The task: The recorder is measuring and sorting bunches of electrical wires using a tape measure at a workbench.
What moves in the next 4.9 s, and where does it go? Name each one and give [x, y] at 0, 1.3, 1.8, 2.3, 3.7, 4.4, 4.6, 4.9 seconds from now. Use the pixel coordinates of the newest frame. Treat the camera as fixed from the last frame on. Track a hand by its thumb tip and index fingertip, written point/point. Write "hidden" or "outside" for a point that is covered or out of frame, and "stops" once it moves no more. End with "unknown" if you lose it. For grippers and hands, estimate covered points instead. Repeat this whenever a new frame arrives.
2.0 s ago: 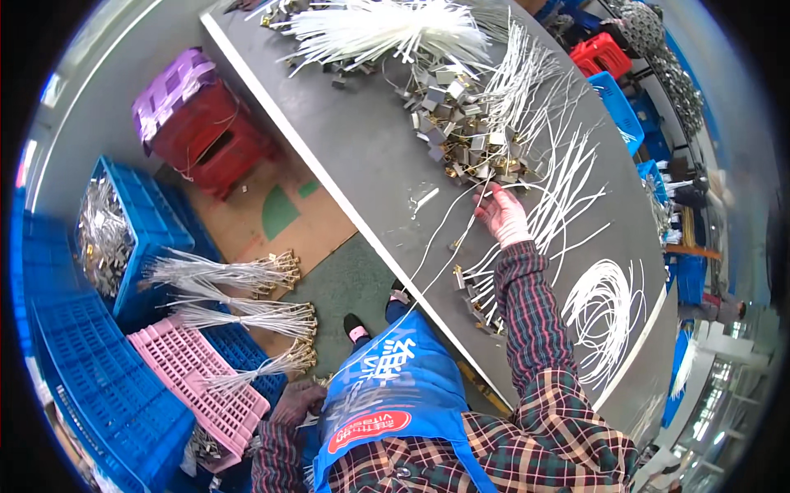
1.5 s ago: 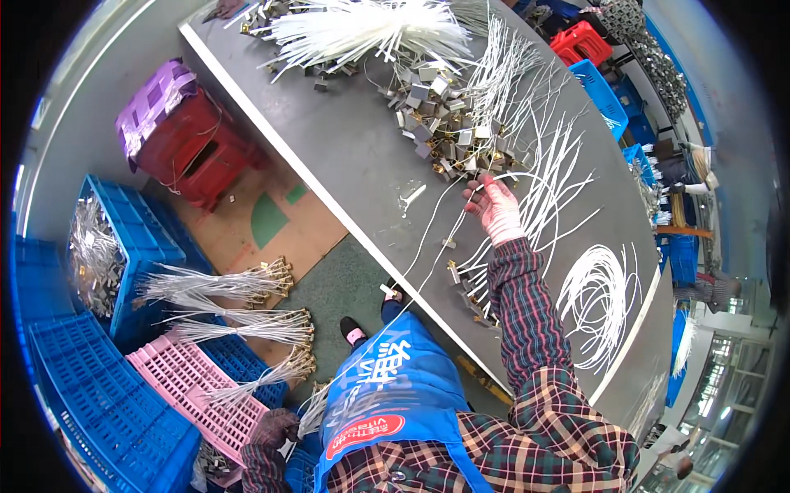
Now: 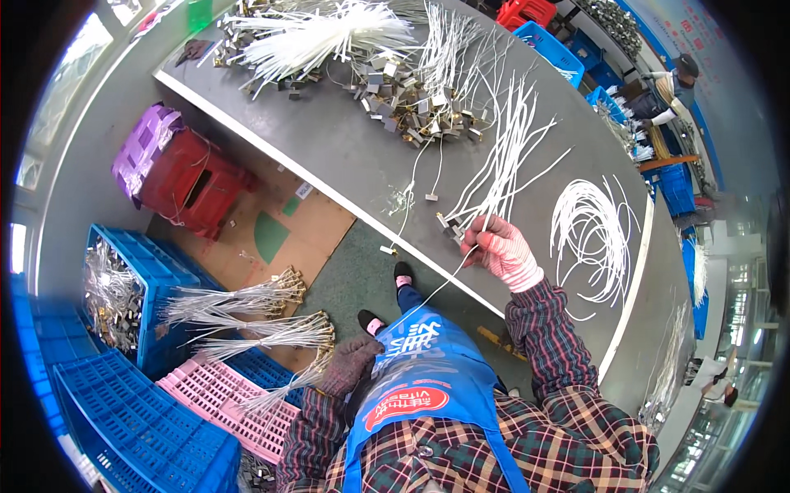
thin wire with metal connector: [426, 299] [426, 287] [431, 289] [426, 314] [452, 265] [443, 285] stops
white insulating sleeve: [512, 154] [540, 172] [542, 163] [524, 182] [543, 163] [545, 202] [535, 190] [530, 185]
left hand: [378, 346]/[381, 354] [366, 333]/[369, 343] [370, 342]/[372, 349] [414, 330]/[417, 337] [436, 275]/[438, 294] [446, 280]/[444, 278] [452, 283]/[446, 276] [434, 263]/[452, 282]
right hand: [485, 236]/[475, 225] [489, 233]/[478, 239] [501, 219]/[493, 223] [441, 297]/[436, 301] [482, 235]/[481, 239] [452, 279]/[447, 281] [450, 282]/[445, 282] [451, 274]/[448, 276]

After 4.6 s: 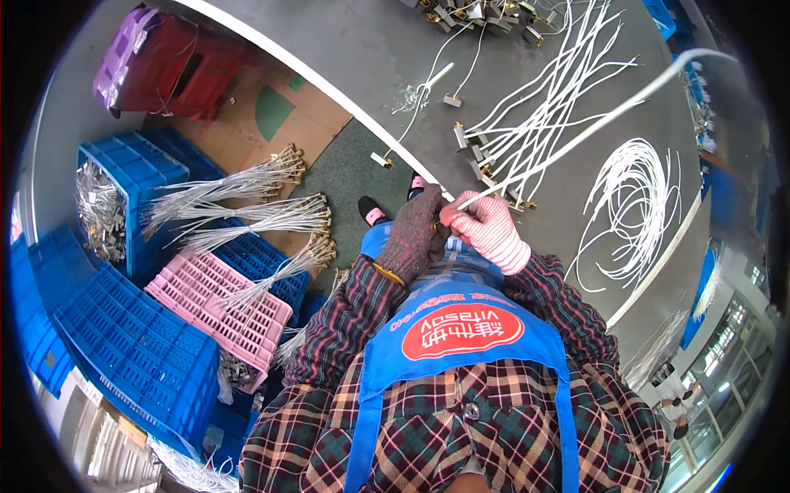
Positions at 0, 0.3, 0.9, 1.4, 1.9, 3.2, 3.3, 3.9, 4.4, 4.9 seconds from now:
thin wire with metal connector: [439, 224] [442, 226] [463, 219] [482, 133] hidden hidden hidden hidden hidden hidden
white insulating sleeve: [592, 129] [589, 120] [542, 130] [512, 89] [528, 88] hidden hidden hidden hidden hidden
thin wire with metal connector: [423, 91] [423, 91] [423, 91] [423, 91] [417, 91] [412, 181] [415, 182] [418, 204] [404, 221] [423, 170]
white insulating sleeve: hidden hidden hidden [586, 225] [587, 229] [611, 89] [614, 95] [591, 92] [559, 124] [557, 207]
left hand: [453, 223]/[449, 211] [437, 189]/[455, 218] [458, 185]/[477, 208] [481, 137]/[481, 153] [400, 159]/[381, 144] [319, 340]/[320, 338] [318, 347]/[319, 342] [318, 344]/[317, 342] [314, 324]/[316, 329] [334, 291]/[336, 298]
right hand: [452, 219]/[446, 218] [456, 209]/[452, 209] [494, 179]/[487, 184] [603, 200]/[602, 202] [628, 171]/[620, 166] [506, 68]/[494, 67] [509, 68]/[497, 66] [506, 95]/[493, 95] [498, 132]/[482, 125] [603, 134]/[593, 132]

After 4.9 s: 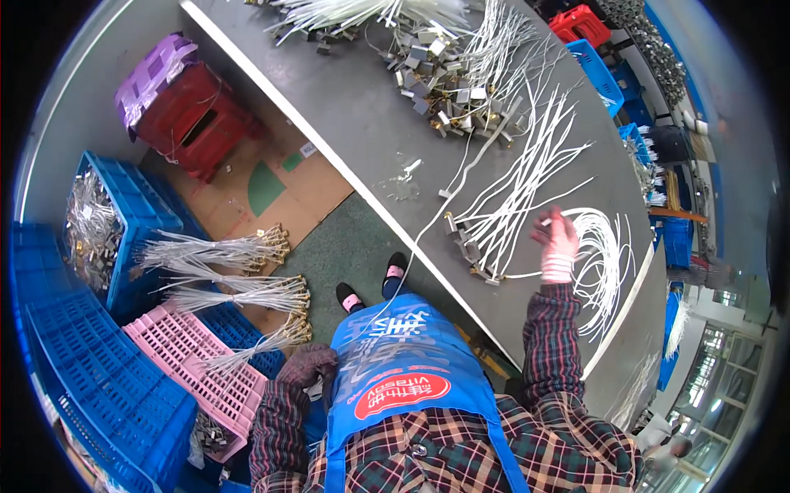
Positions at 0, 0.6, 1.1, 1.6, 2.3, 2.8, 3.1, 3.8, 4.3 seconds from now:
thin wire with metal connector: [413, 253] [458, 264] [451, 273] [440, 287] [440, 285] [439, 292] [436, 303] [426, 327] [429, 330]
white insulating sleeve: [525, 275] [591, 197] [587, 194] [581, 194] [578, 192] [573, 193] [570, 194] [556, 198] [560, 196]
left hand: [333, 357]/[333, 364] [351, 338]/[350, 344] [341, 360]/[339, 364] [329, 367]/[326, 373] [334, 374]/[333, 381] [336, 376]/[332, 384] [338, 377]/[333, 380] [348, 363]/[345, 370] [342, 365]/[342, 370]
right hand: [557, 211]/[550, 211] [564, 199]/[540, 186] [541, 201]/[527, 198] [527, 221]/[517, 216] [517, 233]/[509, 228] [503, 252]/[492, 247] [508, 254]/[496, 251] [473, 286]/[458, 285] [487, 284]/[475, 281]

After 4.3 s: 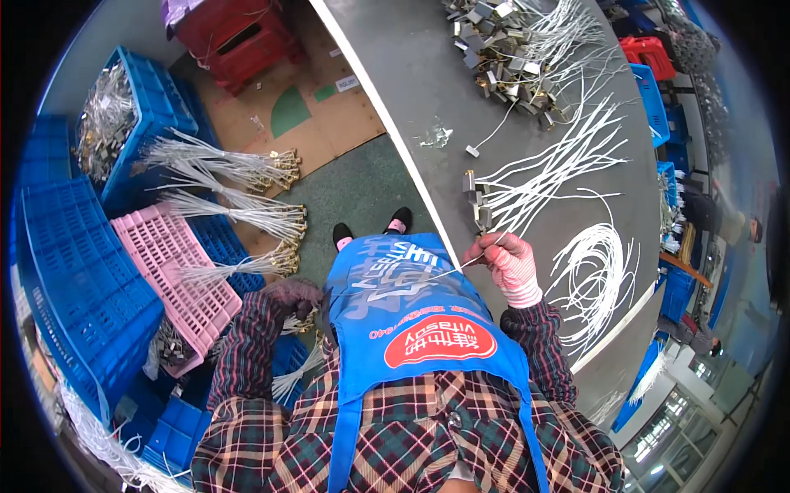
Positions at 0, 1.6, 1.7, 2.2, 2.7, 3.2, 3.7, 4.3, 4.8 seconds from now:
thin wire with metal connector: [420, 283] [465, 250] [479, 257] [459, 241] [466, 236] [486, 248] [483, 248] [473, 248] [464, 265]
white insulating sleeve: [590, 191] [617, 209] [619, 219] [604, 209] [604, 209] [604, 209] [605, 207] [606, 205] [590, 213]
left hand: [319, 298]/[318, 305] [314, 303]/[309, 301] [325, 292]/[323, 290] [357, 250]/[351, 255] [360, 250]/[352, 256] [339, 264]/[332, 270] [305, 274]/[298, 279] [285, 280]/[279, 286] [280, 296]/[276, 302]
right hand: [494, 250]/[482, 244] [573, 210]/[569, 203] [605, 218]/[600, 212] [548, 245]/[552, 252] [551, 242]/[552, 246] [576, 218]/[565, 213] [599, 193]/[591, 190] [593, 193]/[585, 192] [569, 203]/[561, 201]

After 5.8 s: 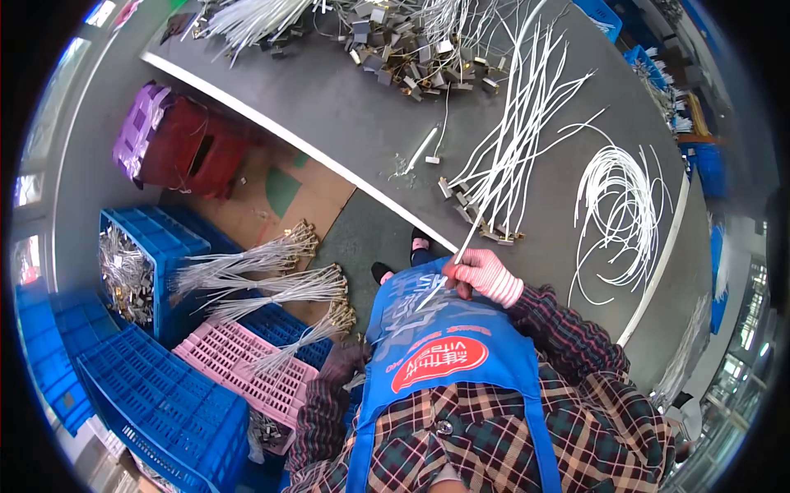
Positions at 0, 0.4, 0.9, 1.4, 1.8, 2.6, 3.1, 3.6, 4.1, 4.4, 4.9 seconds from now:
thin wire with metal connector: [401, 327] [390, 282] [417, 269] [414, 274] [405, 258] [401, 255] [401, 254] [400, 251] [398, 252] [407, 239] [449, 166]
white insulating sleeve: [504, 154] [527, 129] [551, 140] [521, 144] [488, 136] [460, 126] [464, 123] [461, 119] [461, 117] [479, 108] [498, 96]
left hand: [369, 347]/[368, 354] [393, 284]/[394, 294] [417, 254]/[423, 271] [429, 264]/[428, 264] [413, 235]/[415, 250] [404, 228]/[408, 245] [412, 241]/[412, 243] [406, 226]/[409, 241] [397, 224]/[404, 242] [408, 214]/[414, 233] [455, 176]/[445, 162]
right hand: [452, 270]/[448, 274] [468, 224]/[462, 228] [473, 236]/[467, 238] [484, 237]/[474, 235] [519, 217]/[514, 211] [504, 214]/[497, 202] [503, 210]/[498, 198] [497, 203]/[491, 191] [491, 200]/[485, 186] [491, 194]/[488, 178] [591, 218]/[592, 215]

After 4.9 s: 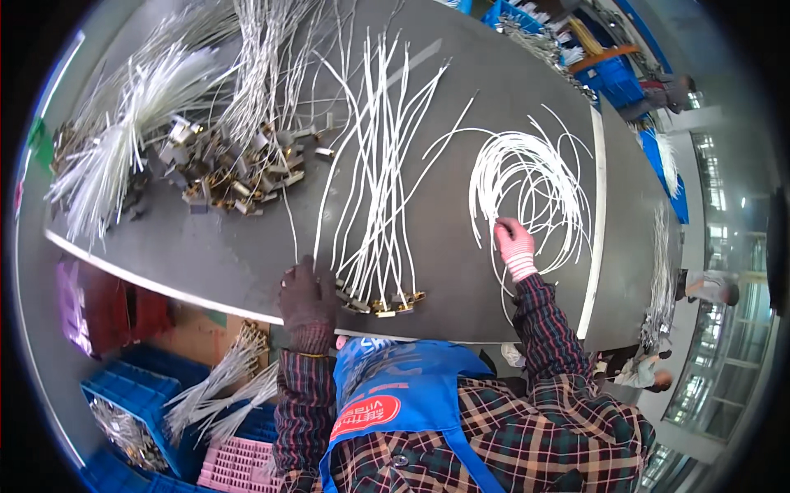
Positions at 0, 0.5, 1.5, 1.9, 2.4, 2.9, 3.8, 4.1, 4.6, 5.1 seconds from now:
thin wire with metal connector: [291, 224] [293, 221] [283, 248] [298, 348] [297, 346] [339, 386] [289, 399] [304, 402] [285, 419] [297, 430]
white insulating sleeve: [494, 259] [494, 233] [330, 160] [324, 185] [334, 155] [238, 202] [279, 258] [271, 257] [266, 236] [275, 287]
left hand: [322, 276]/[309, 264] [308, 265]/[290, 259] [297, 314]/[308, 313] [342, 462]/[341, 465] [340, 475]/[346, 477] [345, 464]/[346, 464] [303, 422]/[302, 410] [316, 423]/[320, 411] [299, 436]/[307, 429] [314, 448]/[324, 444]
right hand: [496, 225]/[497, 220] [496, 173]/[493, 177] [295, 264]/[292, 268] [284, 275]/[281, 278] [291, 218]/[288, 216] [311, 328]/[307, 326] [281, 340]/[284, 334] [294, 371]/[298, 363] [283, 348]/[284, 342] [291, 391]/[295, 391]

